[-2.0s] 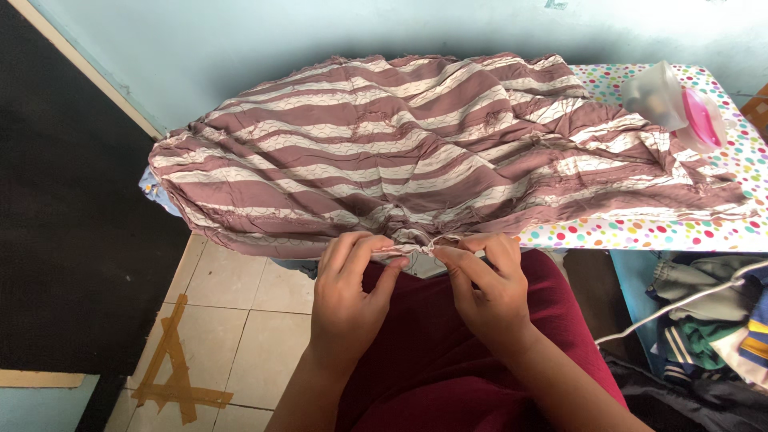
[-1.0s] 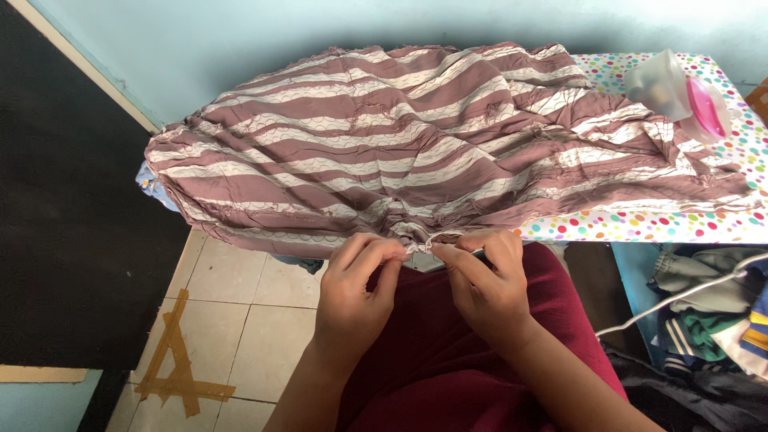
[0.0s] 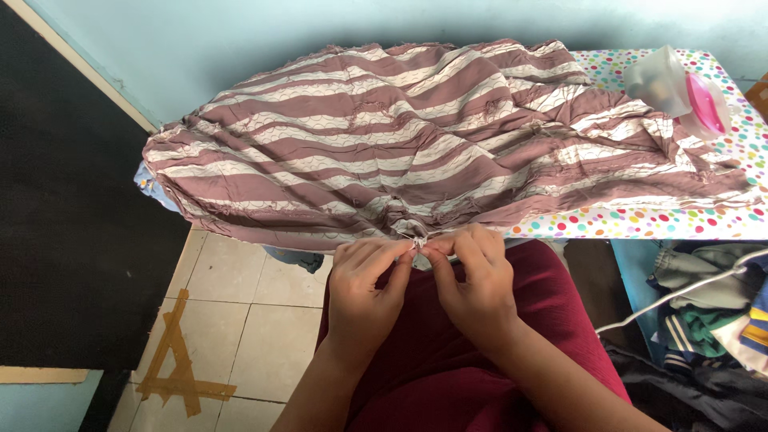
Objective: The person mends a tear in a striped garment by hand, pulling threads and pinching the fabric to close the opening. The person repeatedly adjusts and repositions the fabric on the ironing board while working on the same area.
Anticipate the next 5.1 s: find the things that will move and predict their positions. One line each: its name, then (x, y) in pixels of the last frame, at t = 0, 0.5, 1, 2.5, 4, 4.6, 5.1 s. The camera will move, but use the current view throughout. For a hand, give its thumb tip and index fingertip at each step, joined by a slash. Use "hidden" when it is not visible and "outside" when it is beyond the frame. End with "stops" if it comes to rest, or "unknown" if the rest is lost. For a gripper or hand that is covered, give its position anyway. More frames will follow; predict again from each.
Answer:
mauve and white striped garment: (414, 144) (419, 145) (418, 145) (416, 150) (419, 160) (419, 153) (419, 153)
sewing needle with thread: (419, 246) (420, 247) (418, 248) (398, 247) (314, 220) (353, 231) hidden
left hand: (413, 254)/(409, 245) (410, 251)/(407, 245) (408, 251)/(408, 247) (377, 246)/(376, 239) (295, 230)/(293, 225) (339, 242)/(332, 235) (225, 302)/(218, 299)
right hand: (430, 248)/(436, 246) (427, 252)/(426, 243) (427, 255)/(428, 246) (469, 233)/(464, 221) (475, 235)/(470, 212) (383, 227)/(373, 223) (437, 209)/(424, 211)

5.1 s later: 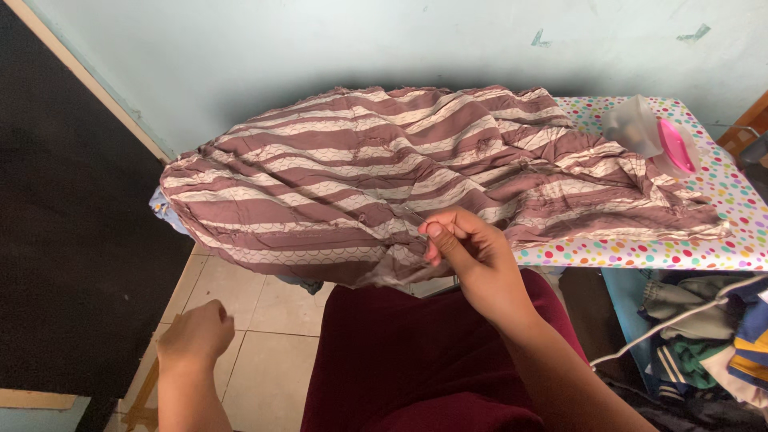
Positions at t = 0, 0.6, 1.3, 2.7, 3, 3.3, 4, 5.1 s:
sewing needle with thread: hidden hidden (428, 261) (428, 204) (440, 212) (421, 256) (413, 259) (408, 259)
left hand: (228, 320)/(221, 317) (396, 294)/(391, 270) (414, 265)/(414, 257) (413, 254)/(414, 249) (406, 253)/(408, 250) (398, 248)/(401, 248) (393, 247)/(391, 245) (396, 252)/(391, 247)
right hand: (434, 230)/(422, 232) (436, 286)/(430, 287) (480, 247)/(474, 242) (444, 215)/(446, 211) (456, 219)/(451, 214) (440, 268)/(433, 252) (435, 270)/(429, 257) (426, 278)/(422, 259)

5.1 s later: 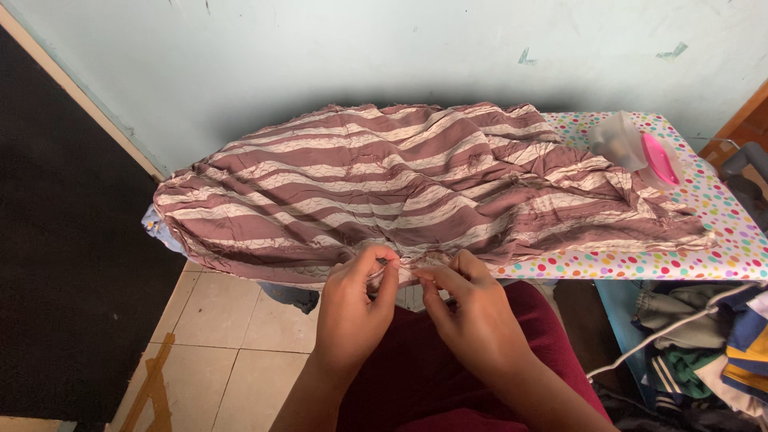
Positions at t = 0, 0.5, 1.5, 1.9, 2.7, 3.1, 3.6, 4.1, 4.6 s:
sewing needle with thread: (408, 270) (412, 267) (409, 272) (408, 276) (409, 284) (412, 285) (408, 278) stops
left hand: (396, 263)/(391, 258) (397, 273)/(391, 263) (397, 272)/(388, 273) (395, 275)/(396, 272) (398, 278)/(403, 278) (405, 278)/(408, 279) (400, 280)/(399, 270) (394, 285)/(394, 287) (395, 282)/(387, 282)
right hand: (426, 288)/(421, 270) (426, 284)/(423, 266) (434, 289)/(424, 270) (432, 284)/(420, 276) (427, 286)/(416, 289) (427, 283)/(420, 287) (425, 278)/(416, 279) (425, 278)/(416, 277) (429, 285)/(416, 273)

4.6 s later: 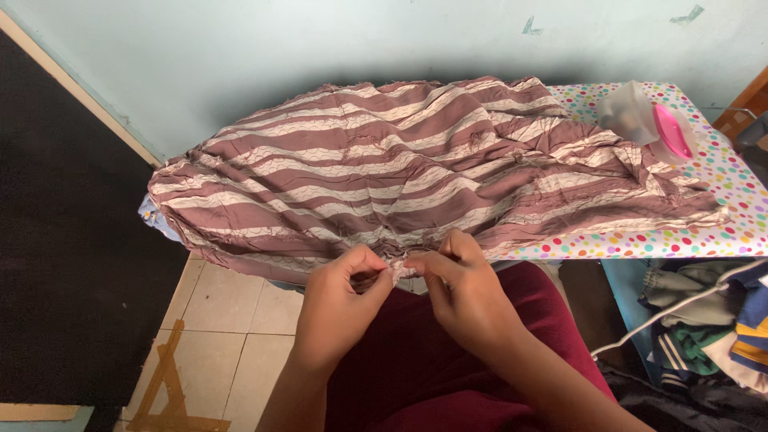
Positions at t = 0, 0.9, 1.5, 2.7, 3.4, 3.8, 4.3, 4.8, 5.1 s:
right hand: (426, 273)/(412, 262) (414, 278)/(404, 260) (425, 269)/(412, 260) (417, 268)/(408, 271) (420, 268)/(407, 264) (417, 279)/(404, 261) (404, 275)/(401, 259) (416, 271)/(404, 262) (414, 273)/(405, 268)

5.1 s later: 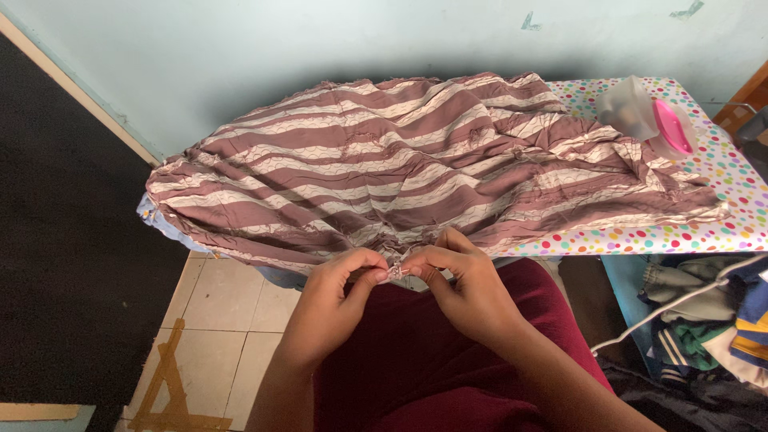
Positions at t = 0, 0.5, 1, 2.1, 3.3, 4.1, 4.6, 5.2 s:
left hand: (381, 272)/(382, 268) (382, 285)/(385, 283) (389, 278)/(392, 280) (392, 265)/(388, 254) (405, 289)/(403, 272) (399, 280)/(400, 273) (411, 270)/(411, 273) (420, 276)/(415, 270)
right hand: (415, 270)/(406, 265) (420, 282)/(401, 281) (406, 289)/(408, 283) (396, 279)/(398, 261) (408, 298)/(400, 298) (399, 265)/(398, 265) (403, 248)/(404, 247) (404, 251)/(405, 250)

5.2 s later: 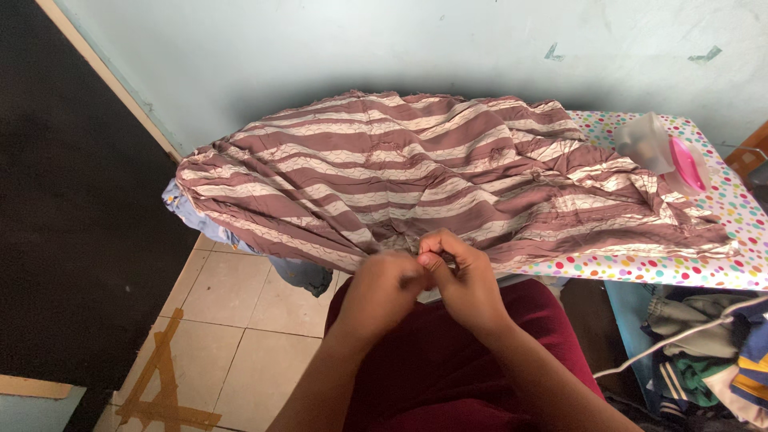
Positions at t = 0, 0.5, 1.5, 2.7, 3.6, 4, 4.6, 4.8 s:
left hand: (436, 281)/(431, 275) (414, 254)/(413, 243) (367, 231)/(381, 234) (400, 251)/(399, 250) (395, 247)/(400, 250) (396, 251)/(400, 252) (402, 251)/(408, 249) (399, 250)/(411, 250)
right hand: (422, 255)/(423, 254) (467, 230)/(468, 228) (464, 250)/(467, 246) (488, 247)/(489, 234) (441, 272)/(445, 261) (392, 300)/(404, 286) (410, 301)/(403, 295) (433, 296)/(430, 278)

